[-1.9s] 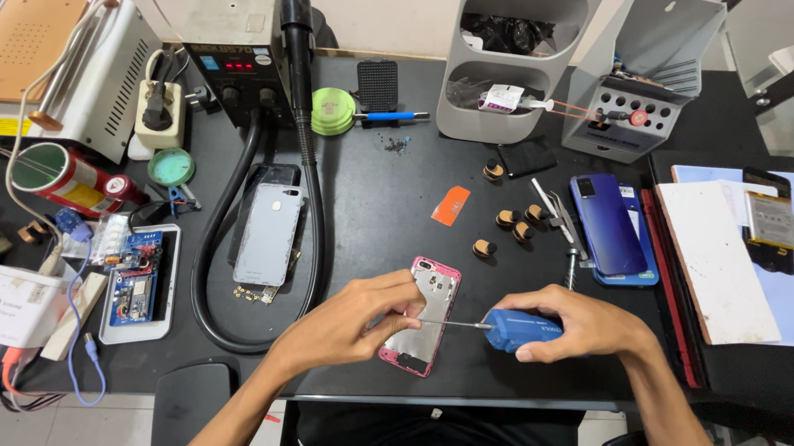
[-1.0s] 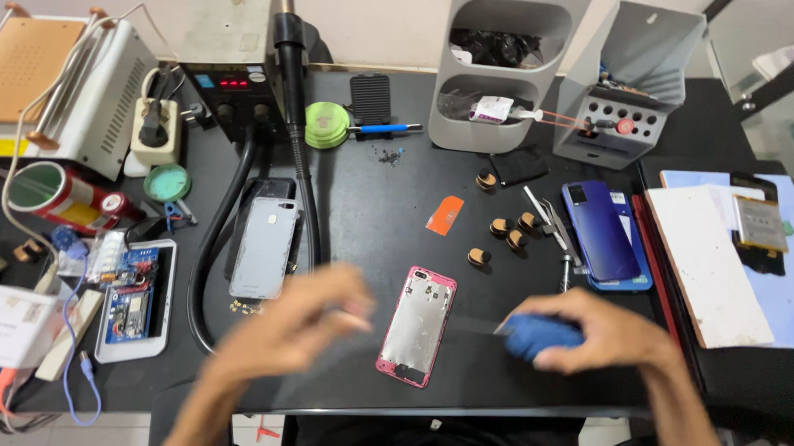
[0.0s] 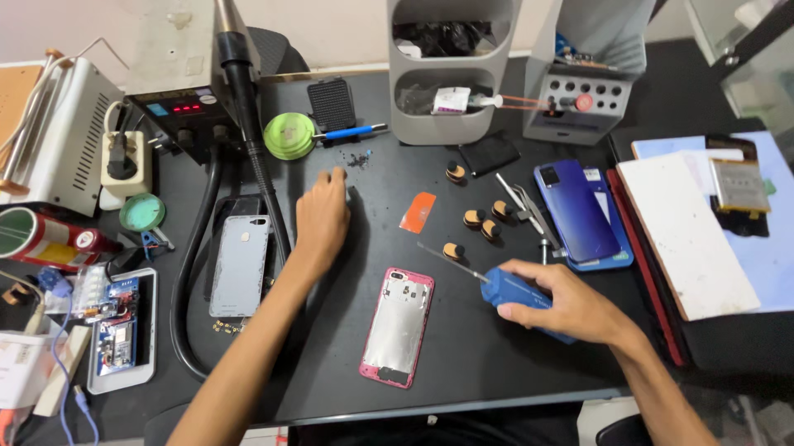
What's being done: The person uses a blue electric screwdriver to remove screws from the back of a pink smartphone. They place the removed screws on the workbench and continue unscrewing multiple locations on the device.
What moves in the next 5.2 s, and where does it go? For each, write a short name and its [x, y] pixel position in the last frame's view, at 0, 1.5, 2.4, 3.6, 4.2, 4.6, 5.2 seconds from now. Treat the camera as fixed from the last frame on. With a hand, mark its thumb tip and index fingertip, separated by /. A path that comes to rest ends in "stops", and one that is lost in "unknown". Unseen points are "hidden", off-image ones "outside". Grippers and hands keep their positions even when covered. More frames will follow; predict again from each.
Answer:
pink smartphone frame: [397, 327] [382, 275] [378, 276] [388, 285] [386, 285] [384, 285] [375, 279]
blue electric screwdriver: [524, 301] [495, 309] [482, 307] [473, 325] [469, 323] [466, 331] [458, 343]
left hand: [346, 194]/[341, 176] [378, 269]/[390, 232] [380, 302]/[375, 234] [406, 312]/[393, 241] [412, 302]/[391, 239] [409, 295]/[390, 240] [413, 299]/[364, 239]
right hand: [499, 315]/[488, 289] [473, 324]/[469, 284] [462, 325]/[462, 286] [456, 345]/[455, 303] [453, 342]/[454, 300] [451, 352]/[447, 310] [440, 361]/[442, 325]

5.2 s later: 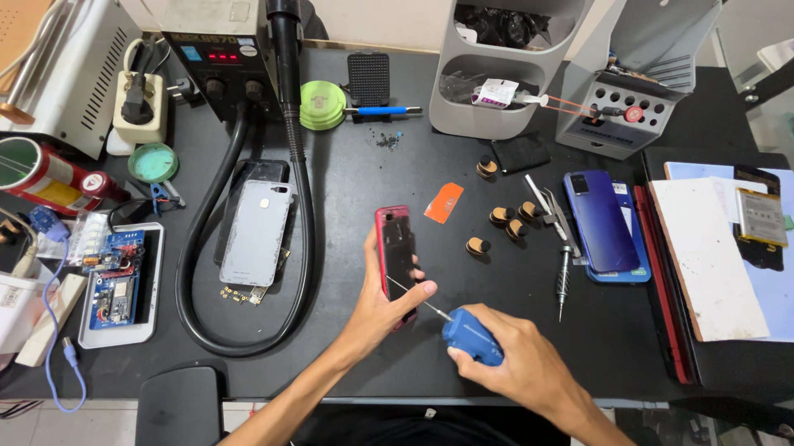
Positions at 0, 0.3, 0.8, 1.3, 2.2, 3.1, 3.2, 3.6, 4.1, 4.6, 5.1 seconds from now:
pink smartphone frame: [398, 264] [384, 259] [382, 259] [391, 266] [413, 285] [399, 314] stops
blue electric screwdriver: [474, 338] [466, 349] [466, 348] [463, 345] [496, 317] [487, 328] [485, 330] [473, 341] [476, 341] [495, 342] [502, 325]
left hand: [433, 288]/[386, 221] [424, 284]/[365, 219] [429, 290]/[368, 221] [437, 303]/[377, 231] [423, 280]/[419, 253] [415, 282]/[400, 263] [416, 275]/[419, 265] [399, 250]/[405, 253] [392, 244]/[397, 245] [289, 189]/[291, 193] [384, 142]/[376, 166]
right hand: [455, 354]/[458, 318] [447, 365]/[448, 332] [444, 366]/[445, 333] [443, 359]/[446, 328] [473, 309]/[472, 289] [463, 332]/[463, 315] [460, 335]/[459, 321] [454, 331]/[441, 321] [459, 333]/[444, 324] [480, 328]/[451, 315] [493, 303]/[461, 295]

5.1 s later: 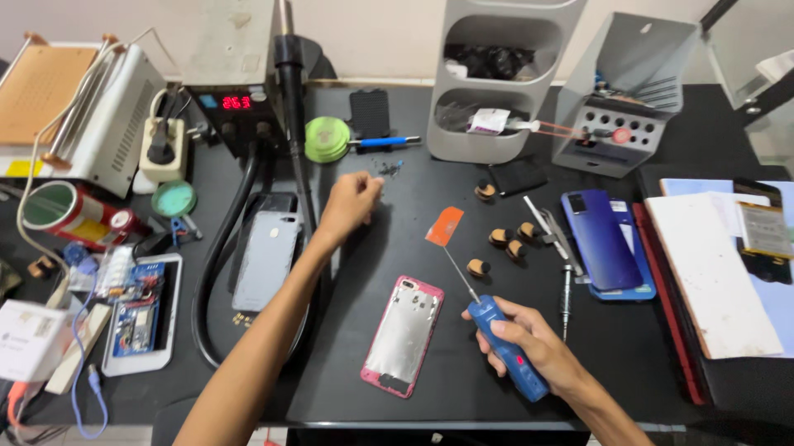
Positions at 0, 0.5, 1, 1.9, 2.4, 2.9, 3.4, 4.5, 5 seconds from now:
pink smartphone frame: [403, 336] [403, 336] [403, 336] [414, 299] [408, 265] [402, 274] [400, 273] [378, 264] [376, 261]
blue electric screwdriver: [506, 346] [513, 340] [498, 345] [493, 342] [503, 324] [479, 344] [475, 347] [451, 373] [457, 363]
left hand: [386, 171]/[379, 194] [377, 187]/[392, 169] [385, 304]/[371, 268] [416, 298]/[408, 273] [408, 294]/[408, 229] [377, 252]/[419, 260] [380, 253]/[409, 236] [340, 248]/[397, 254] [349, 241]/[397, 246]
right hand: [495, 324]/[465, 317] [505, 314]/[472, 310] [499, 304]/[459, 305] [491, 319]/[461, 301] [481, 337]/[482, 305] [462, 359]/[465, 313] [457, 365]/[462, 320] [430, 389]/[436, 357] [439, 379]/[443, 335]

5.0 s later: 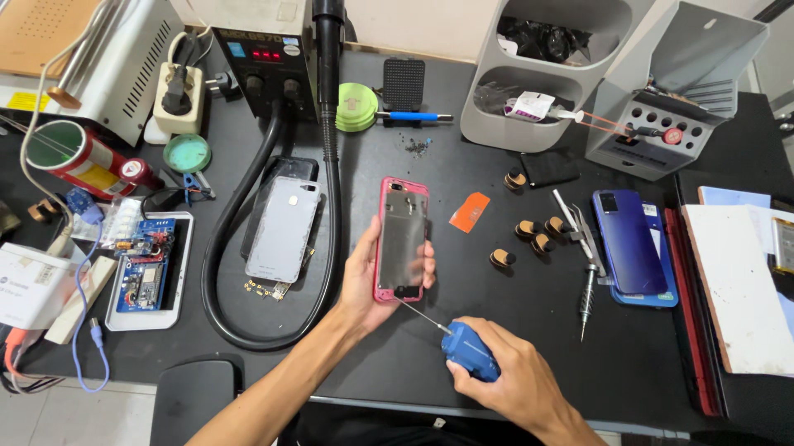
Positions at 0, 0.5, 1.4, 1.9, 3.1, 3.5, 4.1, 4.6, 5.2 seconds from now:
pink smartphone frame: [402, 240] [403, 242] [408, 243] [413, 250] [416, 254] [415, 252] [416, 252] [416, 251] [419, 264]
blue electric screwdriver: [471, 352] [468, 352] [481, 343] [481, 346] [478, 347] [478, 346] [476, 344] [473, 349] [504, 329]
left hand: [372, 217]/[421, 228] [381, 222]/[412, 215] [377, 216]/[433, 224] [384, 218]/[441, 234] [390, 222]/[445, 240] [389, 222]/[442, 238] [390, 222]/[442, 239] [388, 221]/[441, 239] [410, 249]/[423, 239]
right hand: [451, 366]/[459, 323] [451, 368]/[456, 325] [467, 361]/[470, 314] [471, 365]/[470, 316] [466, 367]/[465, 319] [466, 365]/[466, 318] [465, 365]/[465, 314] [460, 367]/[460, 319] [483, 344]/[482, 308]

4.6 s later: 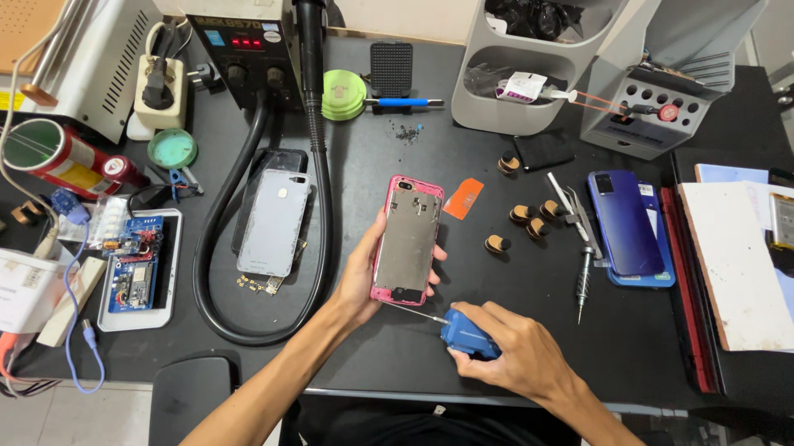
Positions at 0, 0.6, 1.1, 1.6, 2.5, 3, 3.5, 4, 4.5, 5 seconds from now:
pink smartphone frame: [408, 240] [412, 253] [424, 320] [423, 335] stops
blue electric screwdriver: [470, 336] [500, 315] [509, 320] [504, 326] [502, 334] [516, 339] [514, 317] stops
left hand: [380, 211]/[434, 227] [404, 238]/[417, 228] [440, 299]/[409, 295] [443, 271]/[426, 264] [428, 228]/[427, 230] [359, 175]/[363, 179] [409, 167]/[393, 174] [385, 172]/[397, 152] [387, 187]/[374, 192] [441, 382]/[415, 295]
right hand: [457, 354]/[456, 307] [479, 331]/[478, 295] [493, 311]/[480, 294] [486, 314]/[473, 297] [486, 325]/[466, 309] [503, 326]/[473, 312] [508, 293]/[474, 289] [507, 288]/[473, 288] [503, 287]/[470, 285] [500, 287]/[470, 283]

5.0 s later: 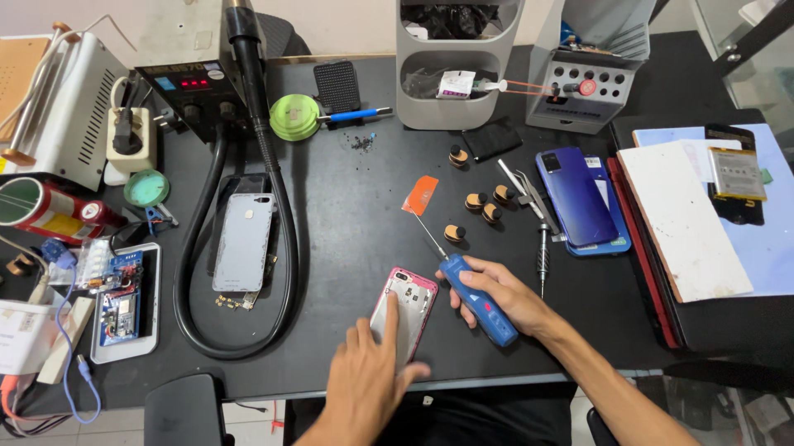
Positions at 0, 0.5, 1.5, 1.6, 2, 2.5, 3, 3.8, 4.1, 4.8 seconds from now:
pink smartphone frame: [399, 325] [402, 319] [383, 250] [387, 251] [397, 262] [404, 273] stops
blue electric screwdriver: [478, 299] [478, 298] [477, 300] [477, 303] [453, 309] [454, 304] [452, 311] stops
left hand: [424, 374]/[388, 293] [402, 373]/[369, 317] [359, 257]/[363, 221] [365, 261]/[366, 222] [382, 273]/[380, 228] [392, 284]/[394, 241] [391, 278]/[399, 245] [388, 276]/[392, 240] [393, 282]/[393, 242] [398, 290]/[394, 242]
right hand: [464, 273]/[439, 275] [463, 272]/[440, 275] [464, 280]/[444, 276] [458, 288]/[447, 287] [438, 327]/[443, 294] [442, 321]/[445, 289] [439, 329]/[442, 292] [442, 335]/[442, 301] stops

